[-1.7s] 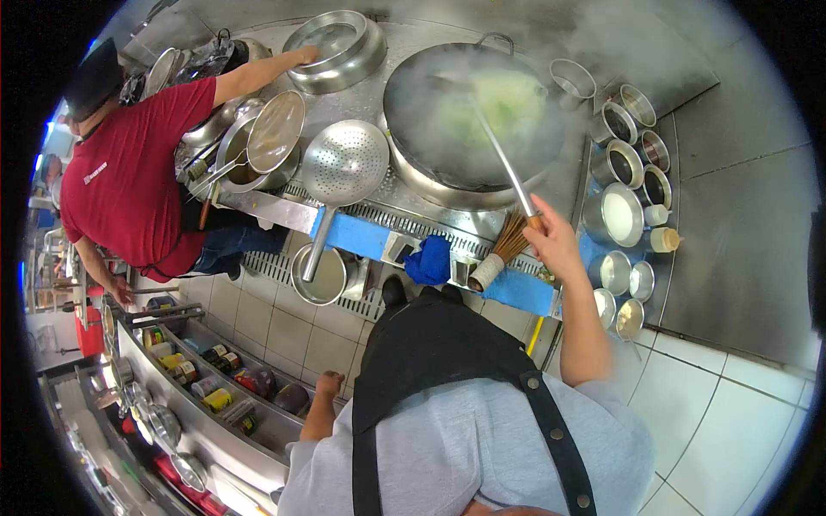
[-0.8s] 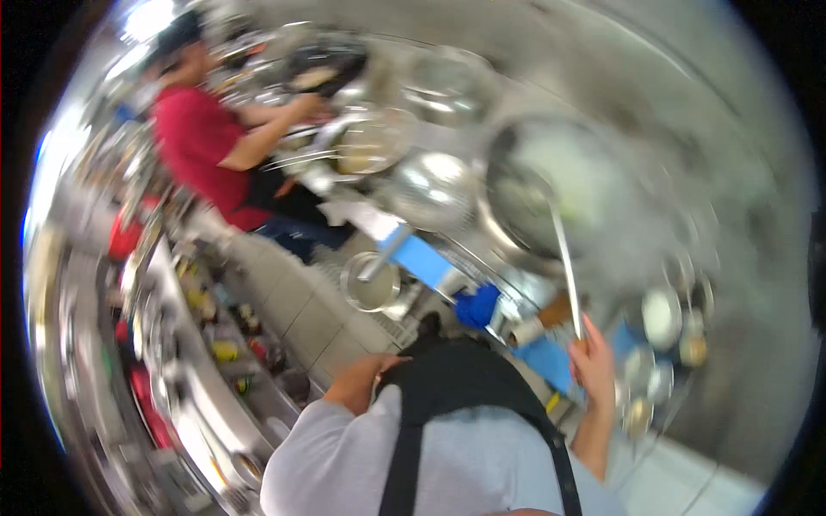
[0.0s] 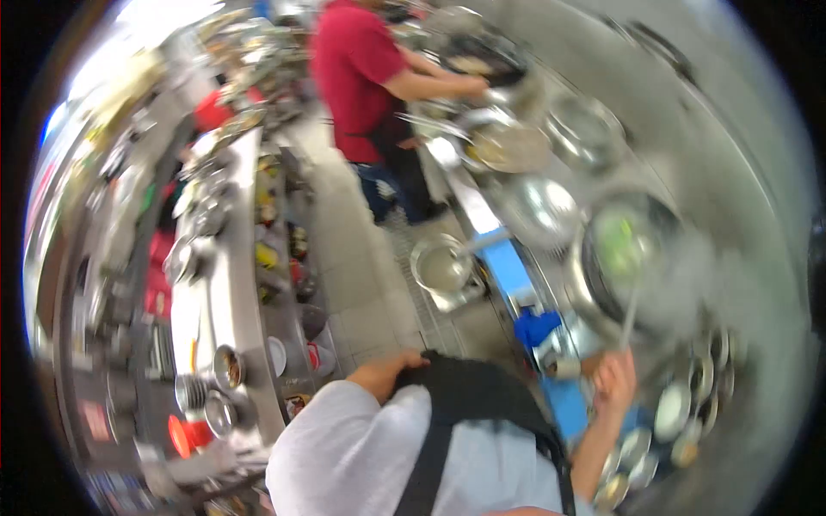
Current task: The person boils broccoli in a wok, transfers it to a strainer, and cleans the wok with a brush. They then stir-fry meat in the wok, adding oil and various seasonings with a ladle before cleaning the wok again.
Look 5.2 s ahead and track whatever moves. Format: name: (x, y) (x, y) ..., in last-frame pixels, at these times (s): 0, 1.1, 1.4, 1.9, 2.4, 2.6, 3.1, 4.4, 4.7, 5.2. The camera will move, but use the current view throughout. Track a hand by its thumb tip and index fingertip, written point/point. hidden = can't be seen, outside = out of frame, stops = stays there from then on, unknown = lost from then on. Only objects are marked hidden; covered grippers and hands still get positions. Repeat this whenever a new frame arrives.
long steel ladle with wooden grip: (632, 307) (663, 319) (636, 324) (642, 309) (635, 316) (628, 301) (621, 287) (640, 318) (653, 304) (638, 312)
blue folded cloth: (536, 328) (536, 328) (536, 328) (539, 331) (539, 328) (530, 307) (517, 310) (593, 297) (583, 293) (533, 321)
broccoli florets: (619, 245) (640, 260) (661, 272) (675, 275) (645, 246) (634, 232) hidden (663, 256) (648, 253) (643, 259)
left hand: (429, 360)/(412, 362) (414, 346)/(412, 341) (439, 347)/(436, 342) (549, 322)/(551, 304) (548, 319)/(550, 308) (537, 272)/(544, 279) (531, 281)/(534, 295) (608, 284)/(604, 287) (600, 272)/(599, 285) (552, 302)/(550, 311)
right hand: (610, 356)/(617, 339) (618, 353)/(638, 345) (626, 358)/(631, 340) (617, 379)/(637, 357) (610, 340)/(628, 336) (605, 333)/(618, 324) (583, 351)/(608, 335) (602, 354)/(622, 345) (630, 338)/(651, 322) (559, 320)/(568, 301)

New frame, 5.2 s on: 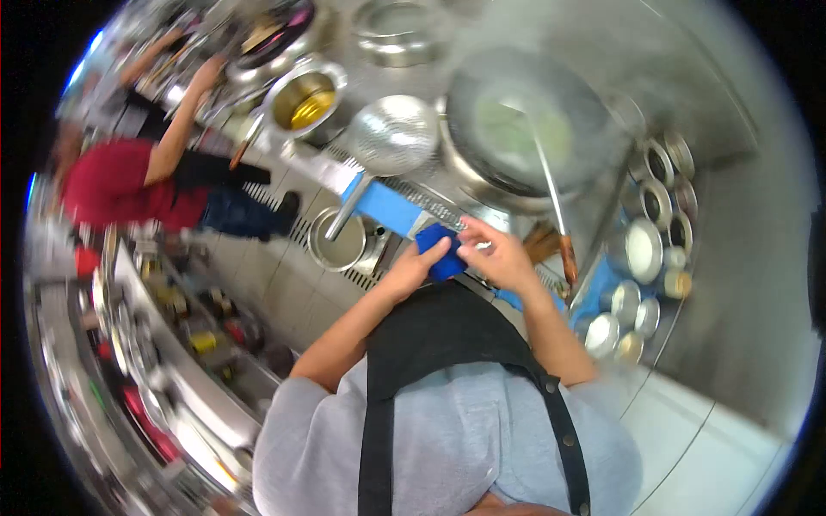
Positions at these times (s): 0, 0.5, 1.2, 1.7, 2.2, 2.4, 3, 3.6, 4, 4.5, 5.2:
blue folded cloth: (441, 252) (373, 368) (288, 472) (263, 487) (291, 501) (301, 501) (305, 499) (307, 506) (300, 496) (311, 507) (299, 501)
steel bowl of meat and ginger: hidden (248, 457) (248, 457) (248, 457) (247, 461) (241, 463) (249, 465) (239, 465) (241, 476) stops
left hand: (442, 234)/(449, 238) (356, 339)/(366, 313) (306, 444)/(296, 432) (289, 462)/(276, 441) (304, 487)/(295, 474) (311, 489)/(306, 478) (313, 491)/(310, 481) (307, 497)/(309, 487) (295, 500)/(302, 495) (310, 506)/(313, 500) (301, 494)/(300, 483)
right hand: (459, 251)/(459, 221) (404, 330)/(380, 296) (300, 439)/(288, 427) (267, 462)/(257, 452) (248, 457)/(251, 450) (245, 455)/(246, 452) (253, 451)/(254, 448) (242, 446)/(244, 442) (275, 478)/(272, 474) (280, 483)/(279, 482) (245, 444)/(239, 433)

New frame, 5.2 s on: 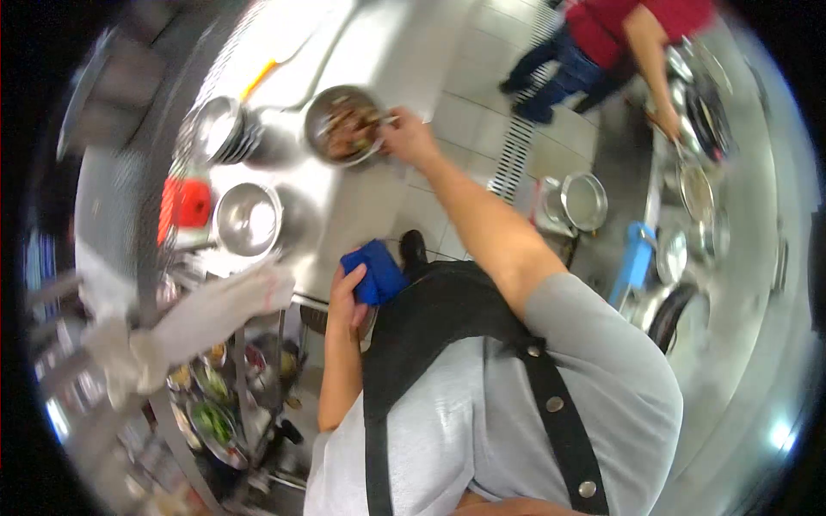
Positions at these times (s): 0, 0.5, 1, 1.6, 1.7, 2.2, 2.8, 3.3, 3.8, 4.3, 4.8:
long steel ladle with wooden grip: (664, 372) (664, 372) (672, 363) (670, 393) (672, 396) (689, 355) (691, 372) (684, 358) (672, 379) stops
blue folded cloth: (374, 272) (489, 259) (581, 308) (615, 325) (614, 316) (623, 275) (639, 253) (636, 285) (564, 248) (633, 334) (623, 325)
broccoli florets: hidden hidden (687, 349) (695, 365) (700, 366) (719, 352) (706, 339) (711, 343) (697, 369) (697, 354) (697, 369)
left hand: (357, 259)/(360, 243) (510, 252)/(507, 243) (605, 303)/(596, 302) (636, 323)/(628, 319) (634, 313)/(627, 310) (641, 277)/(637, 270) (655, 252)/(651, 249) (650, 289)/(649, 281) (583, 253)/(579, 241) (646, 337)/(647, 326) (611, 316)/(613, 297)
right hand: (377, 127)/(386, 112) (561, 284)/(560, 272) (649, 382)/(658, 380) (649, 399)/(652, 400) (647, 409)/(650, 410) (680, 379)/(676, 370) (674, 364)/(676, 373) (663, 373)/(665, 370) (652, 387)/(655, 389) (650, 394)/(655, 393) (654, 398)/(655, 388)

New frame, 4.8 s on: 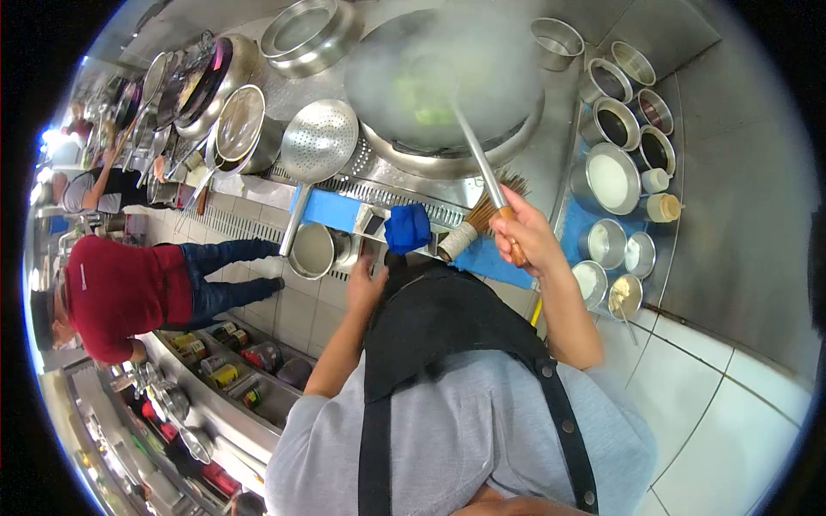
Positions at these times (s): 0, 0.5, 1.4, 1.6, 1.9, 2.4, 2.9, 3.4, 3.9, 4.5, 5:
long steel ladle with wooden grip: (475, 148) (468, 131) (456, 133) (456, 133) (456, 133) (456, 133) (456, 133) (456, 133) (456, 133) (456, 133) (441, 125)
broccoli florets: (426, 93) (417, 84) (397, 105) (397, 105) (397, 105) (397, 105) (397, 105) (397, 105) (397, 105) (397, 105) (413, 88)
left hand: (385, 266)/(367, 255) (378, 338)/(374, 325) (294, 371)/(290, 356) (286, 398)/(269, 380) (296, 406)/(290, 399) (172, 445)/(155, 437) unknown
right hand: (494, 218)/(492, 183) (492, 215)/(496, 176) (292, 355)/(287, 342) (285, 389)/(277, 378) (304, 385)/(301, 375) (447, 339)/(449, 335) (421, 352)/(423, 345) (426, 339)/(428, 333) (440, 351)/(443, 343) (436, 268)/(440, 249) (466, 241)/(474, 204)

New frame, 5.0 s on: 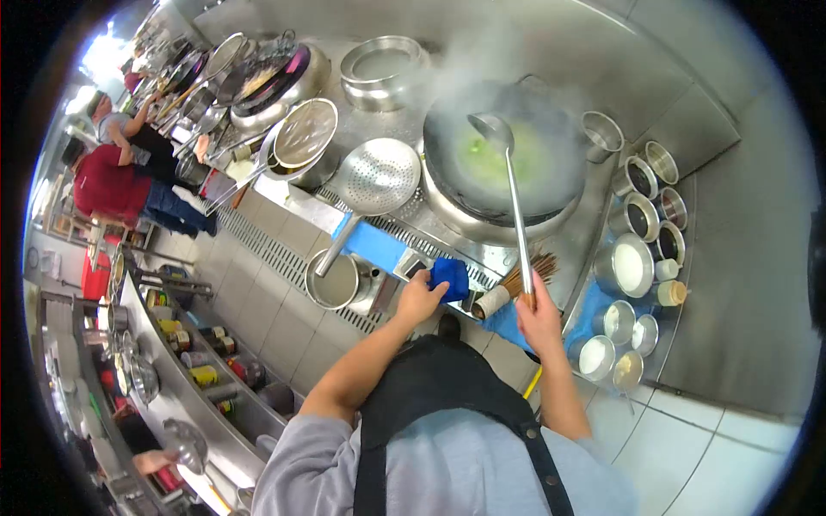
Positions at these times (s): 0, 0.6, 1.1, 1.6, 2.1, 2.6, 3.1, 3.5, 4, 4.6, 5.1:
long steel ladle with wooden grip: (514, 193) (559, 187) (509, 190) (540, 178) (517, 198) (524, 205) (540, 191) (543, 200) (520, 195) (550, 202) (506, 187)
blue folded cloth: (449, 279) (451, 281) (393, 291) (335, 377) (358, 331) (394, 289) (414, 283) (421, 285) (457, 231) (473, 216) (471, 218)
broccoli florets: (497, 155) (500, 150) (476, 145) (513, 146) (486, 153) (529, 148) (500, 145) (496, 155) (510, 151) (492, 153) (491, 152)
left hand: (444, 282)/(425, 272) (446, 286)/(439, 272) (385, 281)/(397, 271) (343, 365)/(335, 357) (359, 318)/(347, 309) (392, 268)/(394, 264) (414, 260)/(415, 258) (419, 260)/(423, 260) (440, 197)/(459, 211) (479, 193)/(476, 203) (465, 189)/(470, 203)
right hand: (514, 300)/(525, 268) (536, 253)/(554, 232) (508, 278)/(516, 244) (529, 252)/(543, 227) (530, 252)/(522, 227) (537, 304)/(543, 262) (542, 279)/(552, 244) (547, 264)/(547, 236) (540, 297)/(548, 259) (538, 252)/(556, 226) (523, 280)/(529, 240)

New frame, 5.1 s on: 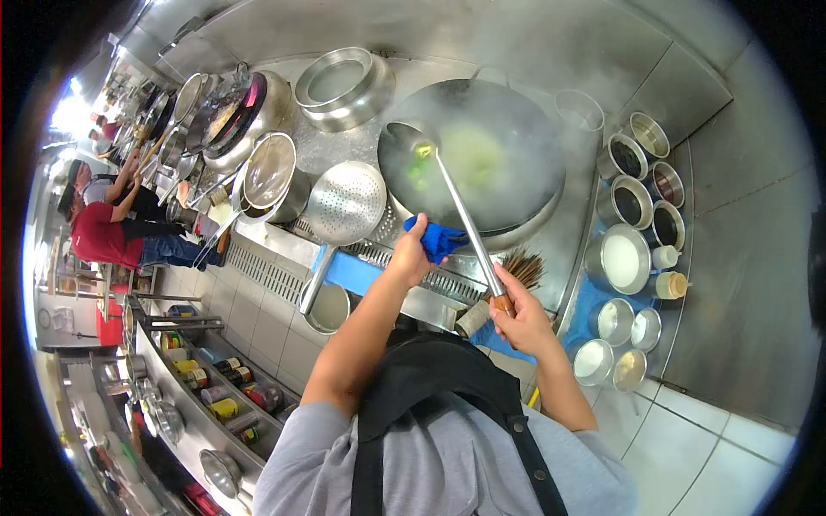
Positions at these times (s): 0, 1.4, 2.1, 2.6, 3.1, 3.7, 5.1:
long steel ladle with wooden grip: (461, 209) (503, 173) (344, 164) (261, 138) (504, 247) (338, 89) (491, 240)
blue folded cloth: (438, 240) (395, 297) (322, 318) (325, 319) (415, 238) (346, 289) (373, 289)
large black wok: (470, 159) (449, 192) (392, 215) (409, 193) (464, 162) (468, 151) (468, 151)
broccoli florets: (454, 160) (468, 185) (362, 204) (340, 204) stops
left hand: (423, 213)/(434, 225) (393, 281)/(397, 281) (319, 302)/(332, 313) (321, 302)/(341, 322) (417, 225)/(416, 227) (336, 275)/(347, 271) (365, 262)/(381, 265)
right hand: (491, 309)/(495, 263) (526, 252)/(540, 213) (368, 239)/(383, 181) (265, 175)/(274, 136) (461, 338)/(468, 333) (343, 118)/(346, 116) (455, 334)/(478, 311)

